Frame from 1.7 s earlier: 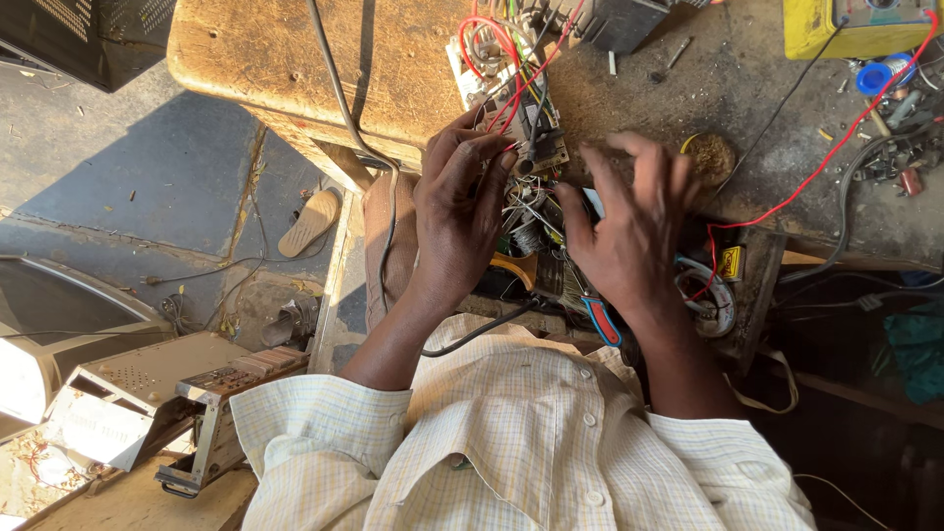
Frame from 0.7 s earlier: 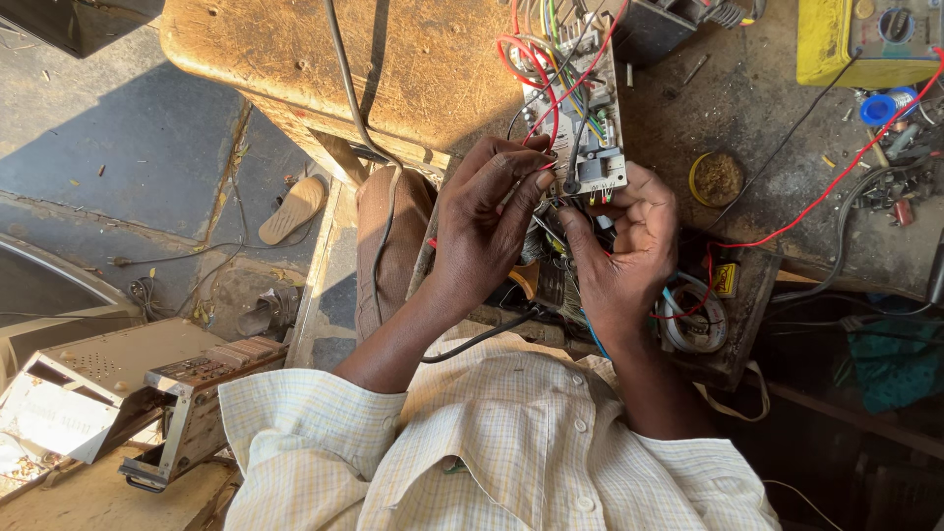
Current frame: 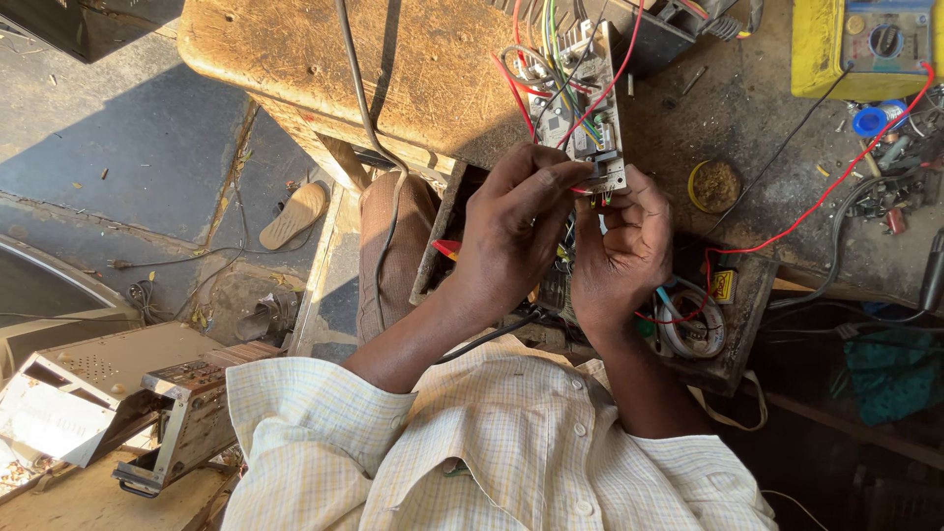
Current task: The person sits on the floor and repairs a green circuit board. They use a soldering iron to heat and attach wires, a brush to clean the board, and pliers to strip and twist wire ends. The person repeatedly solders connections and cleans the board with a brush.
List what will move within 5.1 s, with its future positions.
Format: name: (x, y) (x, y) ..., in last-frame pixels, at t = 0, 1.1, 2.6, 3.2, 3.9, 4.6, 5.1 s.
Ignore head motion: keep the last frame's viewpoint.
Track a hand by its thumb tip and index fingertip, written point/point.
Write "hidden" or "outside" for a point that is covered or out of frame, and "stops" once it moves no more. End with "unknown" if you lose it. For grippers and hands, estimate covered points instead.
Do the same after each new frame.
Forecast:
thin red wire: (611, 86) (615, 86) (618, 74) (589, 76) (574, 70) (573, 71) (546, 87)
left hand: (573, 197)/(587, 166) (593, 198)/(604, 152) (572, 182)/(583, 144) (543, 177)/(538, 158) (534, 190)/(521, 147) (548, 197)/(523, 151) (530, 198)/(513, 161)
right hand: (581, 201)/(626, 167) (569, 205)/(615, 172) (575, 199)/(608, 161) (568, 195)/(566, 169) (552, 198)/(556, 178) (575, 205)/(620, 182) (932, 298)/outside

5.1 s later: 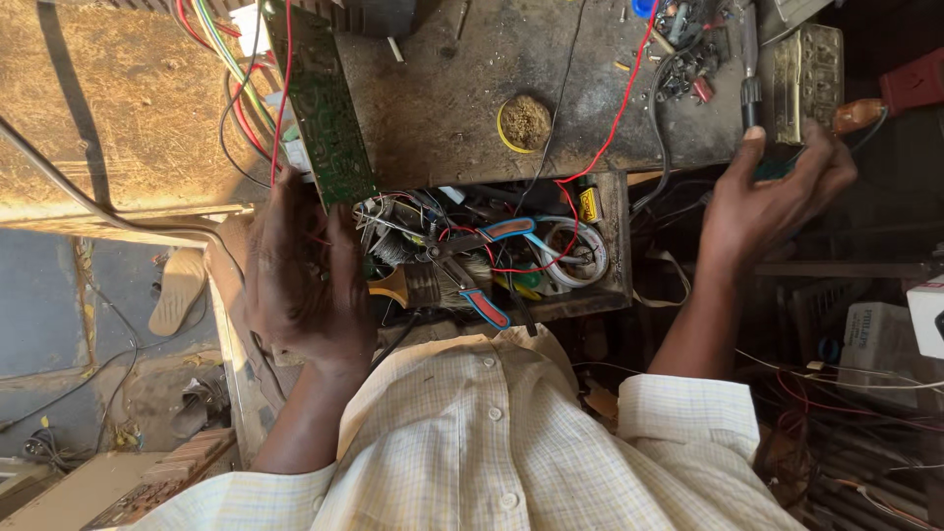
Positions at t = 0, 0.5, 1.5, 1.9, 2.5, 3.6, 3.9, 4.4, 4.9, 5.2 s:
green circuit board: (319, 100) (312, 93) (311, 88) stops
soldering iron with black handle: (749, 81) (670, 119) (540, 182) (525, 183) stops
thin red wire: (286, 81) (293, 56) (302, 40) stops
left hand: (340, 205)/(289, 178) (354, 193)/(281, 166) (367, 197)/(286, 170) stops

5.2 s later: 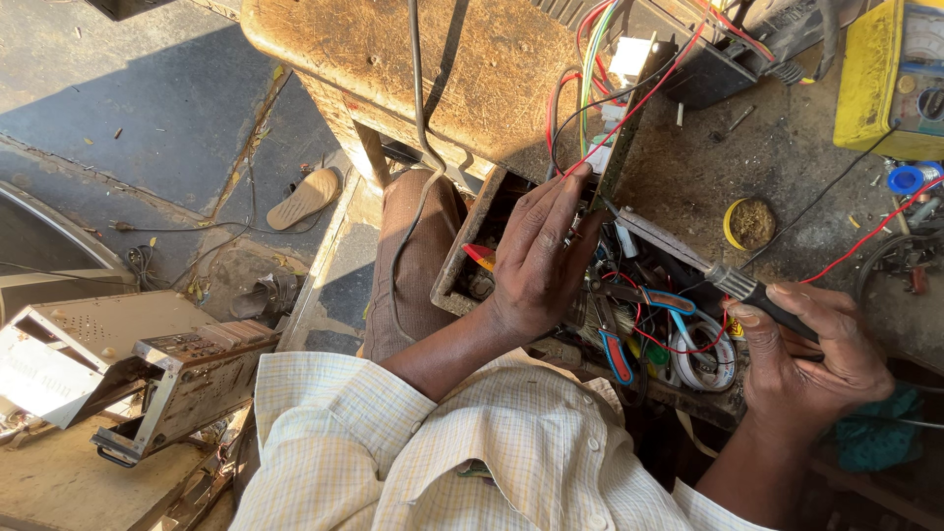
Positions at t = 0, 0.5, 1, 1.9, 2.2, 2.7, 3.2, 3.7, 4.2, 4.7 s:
green circuit board: (627, 121) (629, 120) (627, 121) (637, 120) (645, 120) (652, 122) (624, 123) (612, 136) (613, 139) (624, 141)
soldering iron with black handle: (735, 282) (735, 282) (733, 280) (839, 242) (788, 188) (808, 197) (729, 197) (689, 192) (721, 176) (760, 167)
thin red wire: (651, 91) (653, 91) (652, 91) (672, 92) (694, 97) (692, 97) (654, 87) (631, 93) (631, 94) (615, 121)
left hand: (599, 220)/(577, 174) (599, 220)/(581, 175) (597, 220)/(576, 173) (626, 221)/(611, 169) (644, 227)/(638, 166) (625, 212)/(636, 178) (598, 189)/(609, 151) (569, 197)/(587, 163) (568, 196)/(581, 167) (570, 212)/(576, 186)
right hand: (748, 298)/(776, 293) (749, 297)/(774, 290) (751, 295)/(775, 288) (761, 273)/(766, 279) (662, 212)/(718, 206) (678, 204)/(732, 212) (607, 215)/(669, 210) (589, 219)/(644, 197) (618, 203)/(671, 185) (640, 185)/(698, 176)

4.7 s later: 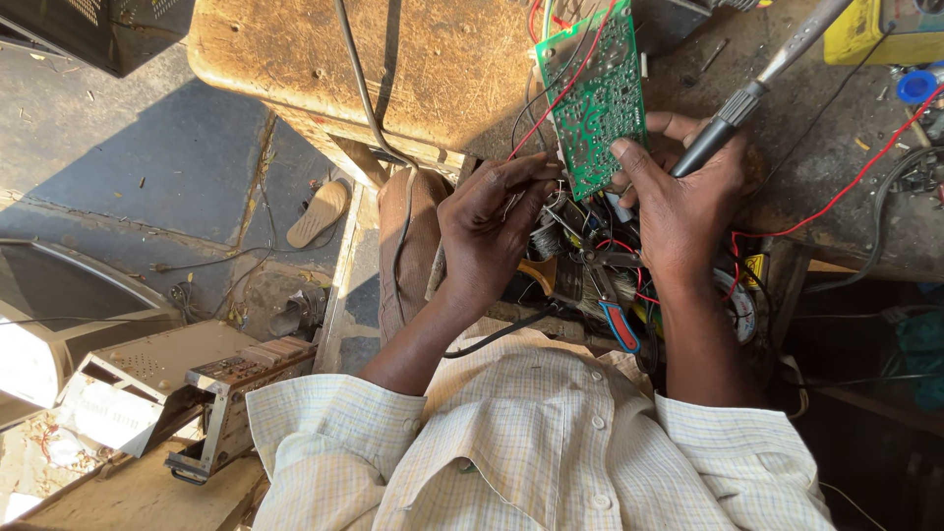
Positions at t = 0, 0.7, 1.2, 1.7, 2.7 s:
green circuit board: (594, 100) (590, 106) (592, 111) (599, 108) (637, 75)
soldering iron with black handle: (745, 100) (741, 106) (755, 126) (735, 140) (816, 162)
thin red wire: (574, 81) (576, 97) (574, 93) (586, 95) (651, 25)
left hand: (546, 186)/(545, 158) (558, 205)/(548, 175) (546, 202)/(534, 165) (553, 202)/(542, 165) (646, 162)/(642, 118)
right hand: (620, 144)/(680, 122) (618, 147)/(678, 124) (619, 160)/(689, 143) (612, 173)/(691, 137) (675, 181)/(736, 173)

